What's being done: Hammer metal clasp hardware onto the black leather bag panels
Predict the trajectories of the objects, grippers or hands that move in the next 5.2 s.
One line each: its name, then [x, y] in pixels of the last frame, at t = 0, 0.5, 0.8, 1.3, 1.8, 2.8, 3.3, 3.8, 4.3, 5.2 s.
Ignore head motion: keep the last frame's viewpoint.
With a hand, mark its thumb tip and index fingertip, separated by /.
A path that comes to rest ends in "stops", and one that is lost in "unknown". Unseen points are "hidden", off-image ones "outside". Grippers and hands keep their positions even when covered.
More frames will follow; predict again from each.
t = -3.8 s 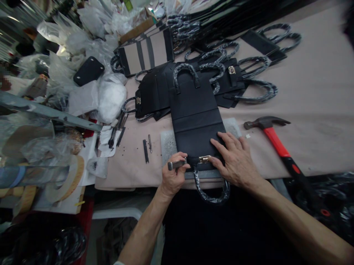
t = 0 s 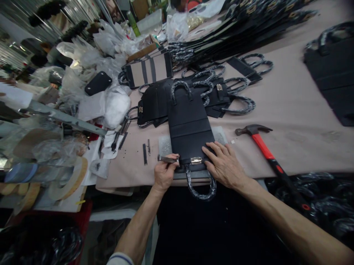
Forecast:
wide silver metal punch: [167, 160] [159, 157] [172, 159] [193, 155] [201, 162] [199, 165] [200, 163] [199, 164] [200, 161] [202, 168]
left hand: [178, 164]/[177, 162] [172, 160]/[171, 158] [186, 161]/[183, 158] [206, 157]/[204, 153] [213, 163]/[213, 158] [211, 162]/[212, 159] [210, 161]/[212, 159] [210, 161]/[213, 161] [211, 161]/[213, 160] [211, 163]/[212, 163]
right hand: [207, 161]/[202, 149] [207, 161]/[202, 149] [223, 161]/[219, 155] [224, 168]/[217, 166] [225, 167]/[218, 166] [226, 168]/[217, 165] [226, 167]/[218, 165] [225, 167]/[217, 164] [224, 165]/[218, 162] [211, 152]/[215, 152]

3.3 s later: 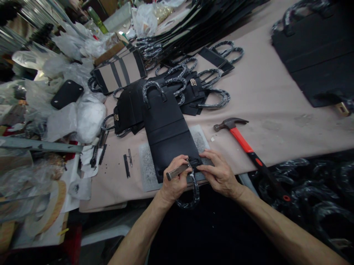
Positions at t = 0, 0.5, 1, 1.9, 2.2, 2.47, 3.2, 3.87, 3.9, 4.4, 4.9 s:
red and black claw hammer: [248, 149] [248, 149] [248, 149] [248, 149] [248, 149] [248, 149] [248, 149] [245, 157] [246, 157] [284, 154] [273, 155]
wide silver metal punch: [178, 172] [176, 172] [176, 169] [174, 178] [175, 178] [176, 175] [181, 168] [193, 163] [194, 163] [186, 165] [187, 166]
left hand: [188, 167]/[189, 165] [188, 168]/[190, 168] [189, 167]/[191, 166] [189, 170]/[190, 169] [189, 170]/[190, 169] [189, 168]/[191, 167] [189, 165]/[190, 163] [194, 164]/[197, 164] [194, 165]/[197, 164] [193, 165]/[195, 165] [194, 165]/[195, 167]
right hand: [206, 170]/[198, 169] [205, 170]/[197, 169] [204, 168]/[198, 166] [192, 154]/[195, 154] [192, 154]/[196, 153] [192, 154]/[194, 152] [194, 147]/[196, 148] [234, 145]/[236, 144] [234, 147]/[236, 147] [257, 172]/[260, 179] unknown

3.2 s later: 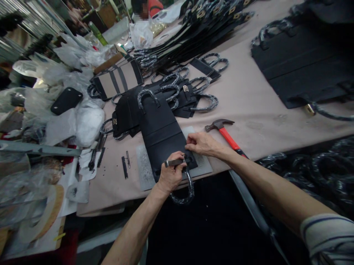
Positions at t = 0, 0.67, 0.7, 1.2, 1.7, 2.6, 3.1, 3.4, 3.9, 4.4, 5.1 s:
red and black claw hammer: [235, 146] [233, 153] [233, 153] [253, 144] [247, 146] [237, 148] [222, 146] [225, 148] stops
wide silver metal punch: [174, 163] [187, 155] [188, 155] [184, 155] [186, 156] [186, 156] [190, 158] [192, 160] [178, 150] [123, 157] [107, 172]
left hand: [183, 162]/[184, 160] [188, 161]/[190, 160] [188, 162]/[190, 161] [187, 162]/[188, 162] [187, 162]/[188, 163] [187, 162]/[188, 163] [187, 162]/[188, 162] [187, 162]/[190, 160] [182, 156]/[184, 155] [131, 161]/[132, 166] [160, 182]/[163, 172]
right hand: [188, 146]/[190, 147] [223, 143]/[225, 142] [223, 145]/[224, 145] [231, 158]/[237, 165] unknown

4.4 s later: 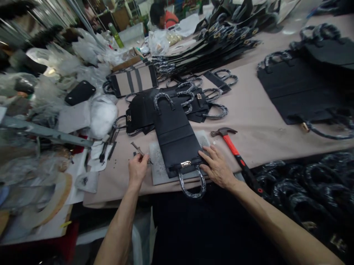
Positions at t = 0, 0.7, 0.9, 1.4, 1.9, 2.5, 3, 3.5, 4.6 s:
wide silver metal punch: [139, 151] [119, 165] stops
left hand: [147, 155]/[146, 161] [173, 177]/[177, 168] [172, 174]/[176, 166] [176, 170]/[178, 170] [167, 175]/[177, 175] [171, 178]/[178, 172] [168, 172]/[173, 164] [170, 174]/[174, 165] [171, 171]/[165, 154]
right hand: [201, 164]/[198, 152] [202, 165]/[198, 153] [203, 165]/[197, 155] [195, 163]/[192, 163] [198, 166]/[195, 168] [205, 170]/[192, 166] [201, 163]/[191, 154] [200, 166]/[191, 156] [199, 156]/[192, 148]

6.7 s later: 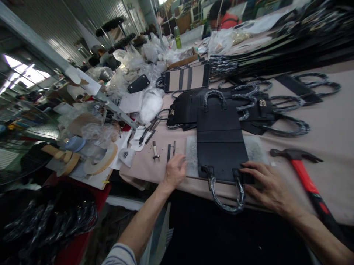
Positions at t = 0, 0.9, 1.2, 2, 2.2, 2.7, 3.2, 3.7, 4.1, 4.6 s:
dark flat pronged punch: [169, 152] [166, 152] [180, 152] [206, 156] [208, 158] [210, 160] [210, 160] [213, 159] [211, 161] [217, 162]
left hand: [185, 163]/[186, 158] [174, 156]/[169, 158] [186, 158]/[184, 153] [216, 163]/[213, 159] [216, 163]/[214, 160] [216, 165]/[217, 161] [217, 165]/[217, 162] [218, 165]/[220, 163] [217, 165]/[219, 163] [220, 166]/[223, 165]

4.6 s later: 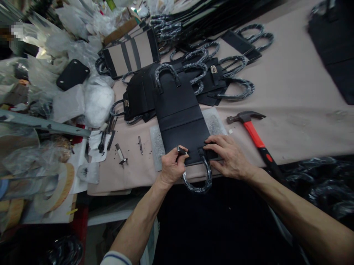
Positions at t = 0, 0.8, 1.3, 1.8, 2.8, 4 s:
red and black claw hammer: [258, 141] [261, 153] [226, 165] [248, 157] [261, 149] [261, 149]
dark flat pronged punch: [181, 151] [182, 150] [183, 149] [184, 149] [183, 149] [162, 152]
left hand: [185, 154]/[187, 151] [184, 155]/[187, 153] [184, 155]/[187, 152] [185, 155]/[188, 152] [186, 154]/[188, 151] [170, 149]/[167, 150]
right hand: [210, 160]/[204, 150] [248, 150]/[248, 149] [225, 170]/[237, 176] [233, 175]/[243, 180] [218, 147]/[212, 138] [204, 147]/[199, 141]

